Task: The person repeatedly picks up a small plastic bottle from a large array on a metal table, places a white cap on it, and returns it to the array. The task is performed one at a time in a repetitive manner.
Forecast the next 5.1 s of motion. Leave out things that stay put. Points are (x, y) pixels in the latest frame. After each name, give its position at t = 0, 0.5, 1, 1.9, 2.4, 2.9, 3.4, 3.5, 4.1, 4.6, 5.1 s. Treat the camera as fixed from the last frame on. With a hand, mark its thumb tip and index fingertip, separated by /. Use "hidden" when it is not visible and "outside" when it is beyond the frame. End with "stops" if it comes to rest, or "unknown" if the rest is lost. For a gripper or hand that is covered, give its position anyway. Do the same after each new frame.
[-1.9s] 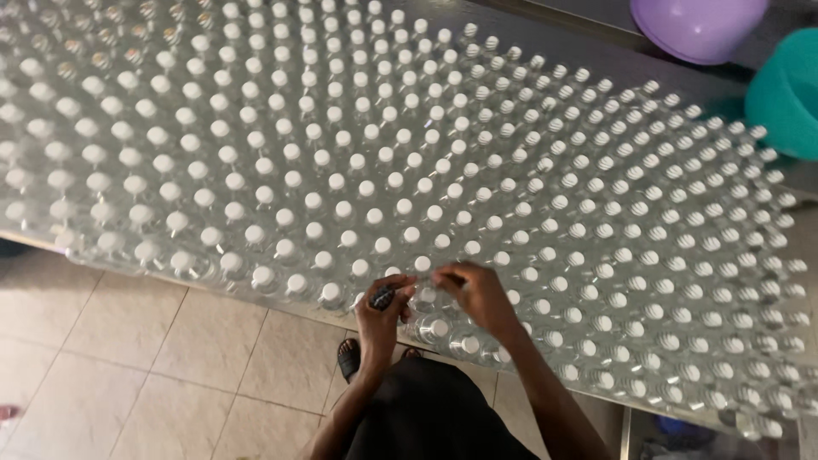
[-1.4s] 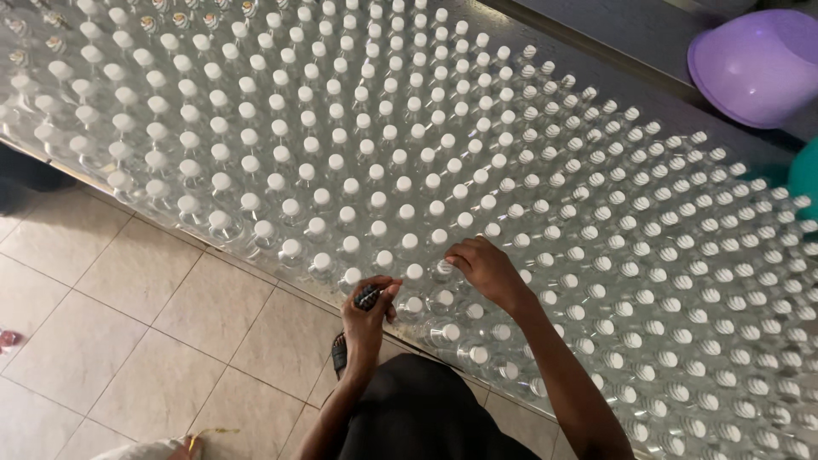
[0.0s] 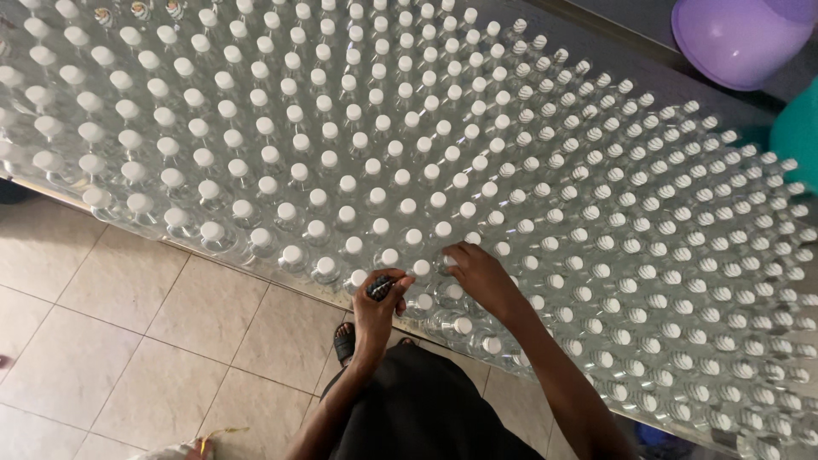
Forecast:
bunch of black-and-white printed cap seals: (380, 287) (390, 299) (408, 299) (445, 336) (464, 354) (429, 339) (375, 305) (365, 296) (317, 279) (317, 284) (325, 286)
clear printed cap seal: hidden hidden hidden (472, 327) (493, 350) (471, 344) (407, 316) (395, 306) (424, 256) (415, 261) (421, 265)
left hand: (406, 278)/(402, 275) (384, 266)/(401, 271) (393, 269)/(420, 274) (456, 310)/(467, 327) (486, 351)/(489, 351) (458, 338)/(448, 333) (409, 305)/(400, 301) (399, 297)/(392, 291) (347, 274)/(344, 271) (345, 277)/(343, 276) (352, 278)/(351, 278)
right hand: (447, 269)/(442, 253) (443, 269)/(440, 251) (406, 298)/(415, 289) (477, 334)/(477, 317) (501, 357)/(503, 353) (481, 356)/(485, 354) (412, 327)/(410, 319) (402, 314)/(403, 303) (428, 253)/(428, 255) (418, 266)/(417, 266) (419, 275)/(421, 276)

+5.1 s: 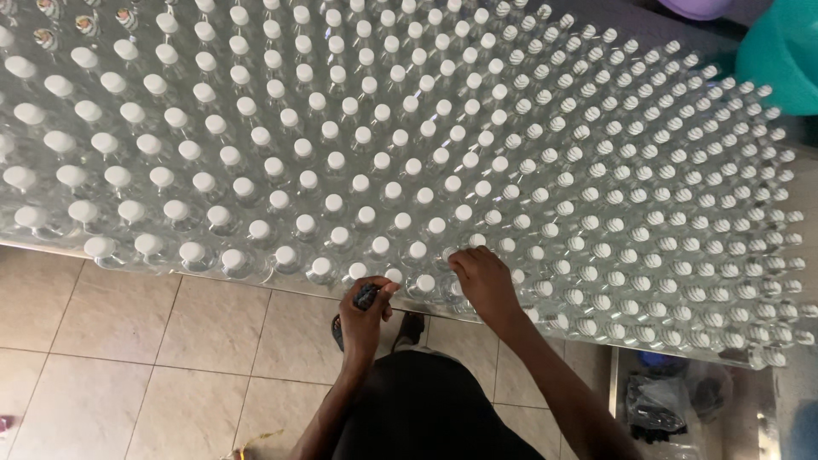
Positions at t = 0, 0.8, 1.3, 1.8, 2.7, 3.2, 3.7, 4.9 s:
bunch of black-and-white printed cap seals: (366, 296) (359, 294) (363, 292) (382, 292) (387, 308) (408, 308) (404, 311) (398, 283)
clear printed cap seal: hidden hidden hidden hidden (401, 286) (439, 315) (441, 315) (435, 275)
left hand: (391, 284)/(388, 283) (386, 282)/(382, 281) (388, 281)/(385, 280) (360, 263)/(391, 266) (374, 273)/(393, 284) (431, 304)/(436, 307) (436, 310)/(430, 304) (426, 273)/(418, 269)
right hand: (451, 266)/(452, 267) (446, 264)/(449, 243) (449, 261)/(442, 247) (391, 298)/(398, 281) (410, 291)/(408, 281) (439, 314)/(435, 300) (450, 315)/(453, 312) (439, 273)/(442, 276)

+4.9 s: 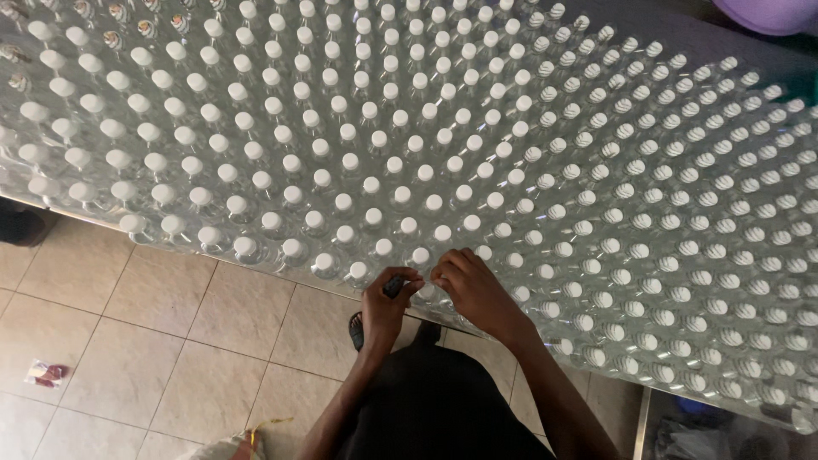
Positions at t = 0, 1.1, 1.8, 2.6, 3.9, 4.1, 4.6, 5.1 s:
bunch of black-and-white printed cap seals: (394, 286) (401, 299) (381, 310) (372, 296) (362, 321) (366, 322) (398, 299) (438, 284)
clear printed cap seal: hidden hidden hidden hidden (381, 310) (392, 312) (426, 295) (458, 279)
left hand: (423, 280)/(415, 274) (420, 297)/(419, 279) (413, 306)/(406, 293) (342, 269)/(383, 294) (363, 289)/(380, 312) (371, 295)/(387, 309) (419, 293)/(426, 304) (458, 279)/(467, 284)
right hand: (435, 281)/(439, 284) (427, 303)/(418, 273) (427, 298)/(413, 285) (376, 309)/(392, 300) (377, 317)/(384, 302) (387, 320)/(394, 304) (430, 294)/(432, 291) (467, 276)/(464, 265)

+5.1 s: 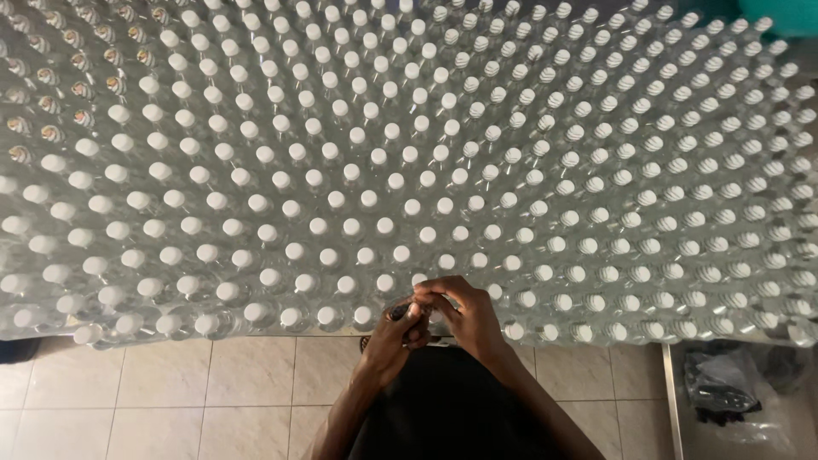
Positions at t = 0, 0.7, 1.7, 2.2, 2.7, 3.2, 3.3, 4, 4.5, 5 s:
bunch of black-and-white printed cap seals: (400, 314) (397, 294) (369, 289) (342, 317) (344, 314) (344, 316) (345, 317) (343, 316) (339, 318) (347, 304)
clear printed cap seal: (418, 304) (435, 281) (429, 236) stops
left hand: (418, 305)/(430, 305) (425, 282)/(426, 283) (393, 269)/(393, 263) (362, 297)/(361, 293) (365, 293)/(365, 289) (363, 295)/(363, 293) (363, 296)/(364, 293) (362, 296)/(364, 294) (318, 292)/(344, 290) (312, 290)/(357, 273)
right hand: (426, 299)/(420, 290) (444, 287)/(442, 284) (435, 232)/(433, 227) (430, 231)/(428, 228) (426, 241)/(426, 237) (427, 242)/(428, 238) (428, 242)/(428, 234) (430, 247)/(420, 232) (429, 249)/(415, 230) (353, 321)/(357, 289)

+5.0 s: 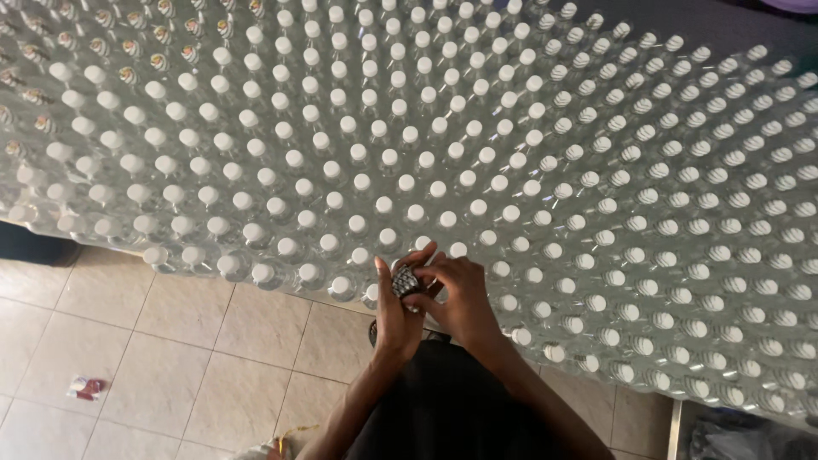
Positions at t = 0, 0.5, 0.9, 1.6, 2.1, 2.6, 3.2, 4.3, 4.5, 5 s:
bunch of black-and-white printed cap seals: (405, 284) (430, 294) (437, 300) (439, 305) (449, 300) (467, 277) (473, 270) (422, 286) (421, 286) (415, 287)
clear printed cap seal: hidden hidden (452, 281) (467, 291) (486, 310) (508, 285) (511, 260) (511, 214) (514, 214) (508, 212)
left hand: (375, 262)/(421, 256) (397, 258)/(442, 267) (418, 264)/(449, 279) (457, 290)/(462, 297) (479, 301)/(476, 303) (502, 276)/(495, 274) (505, 258)/(500, 254) (451, 270)/(446, 265) (450, 271)/(447, 266) (442, 274)/(439, 269)
right hand: (405, 302)/(416, 272) (437, 291)/(443, 273) (456, 294)/(450, 275) (471, 302)/(470, 285) (493, 312)/(498, 308) (511, 301)/(518, 292) (515, 265)/(516, 258) (511, 218)/(511, 211) (510, 224)/(511, 212) (510, 218)/(503, 210)

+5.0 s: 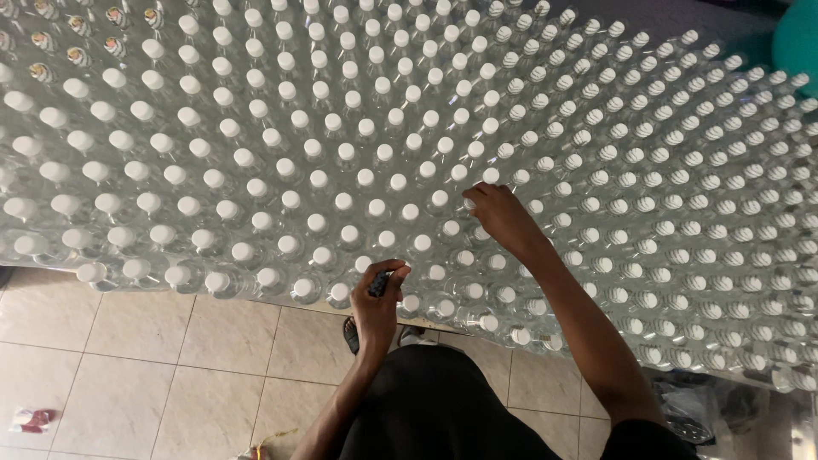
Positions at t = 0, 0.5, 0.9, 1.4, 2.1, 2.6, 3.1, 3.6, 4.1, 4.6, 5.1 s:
bunch of black-and-white printed cap seals: (380, 284) (372, 282) (364, 279) (373, 286) (365, 310) (369, 325) (342, 342) (335, 337) (334, 322) (344, 307) (342, 316)
clear printed cap seal: (469, 202) (467, 202) (469, 202) (443, 213) stops
clear printed cap seal: hidden hidden hidden hidden (387, 305) (401, 324) (375, 340) (368, 338) (375, 310) (376, 289) (369, 295)
left hand: (406, 268)/(403, 264) (399, 265)/(397, 262) (388, 265)/(389, 264) (359, 260)/(376, 258) (352, 279)/(372, 290) (390, 313)/(397, 319) (372, 334)/(374, 328) (365, 333)/(367, 325) (369, 315)/(365, 308) (363, 293)/(362, 286) (367, 304)/(362, 290)
right hand: (471, 208)/(465, 199) (467, 215)/(466, 202) (470, 215)/(463, 195) (404, 277)/(399, 265) (390, 306)/(391, 293) (404, 326)/(403, 314) (382, 335)/(372, 329) (374, 333)/(363, 327) (382, 322)/(381, 320) (392, 283)/(386, 282) (378, 301)/(370, 293)

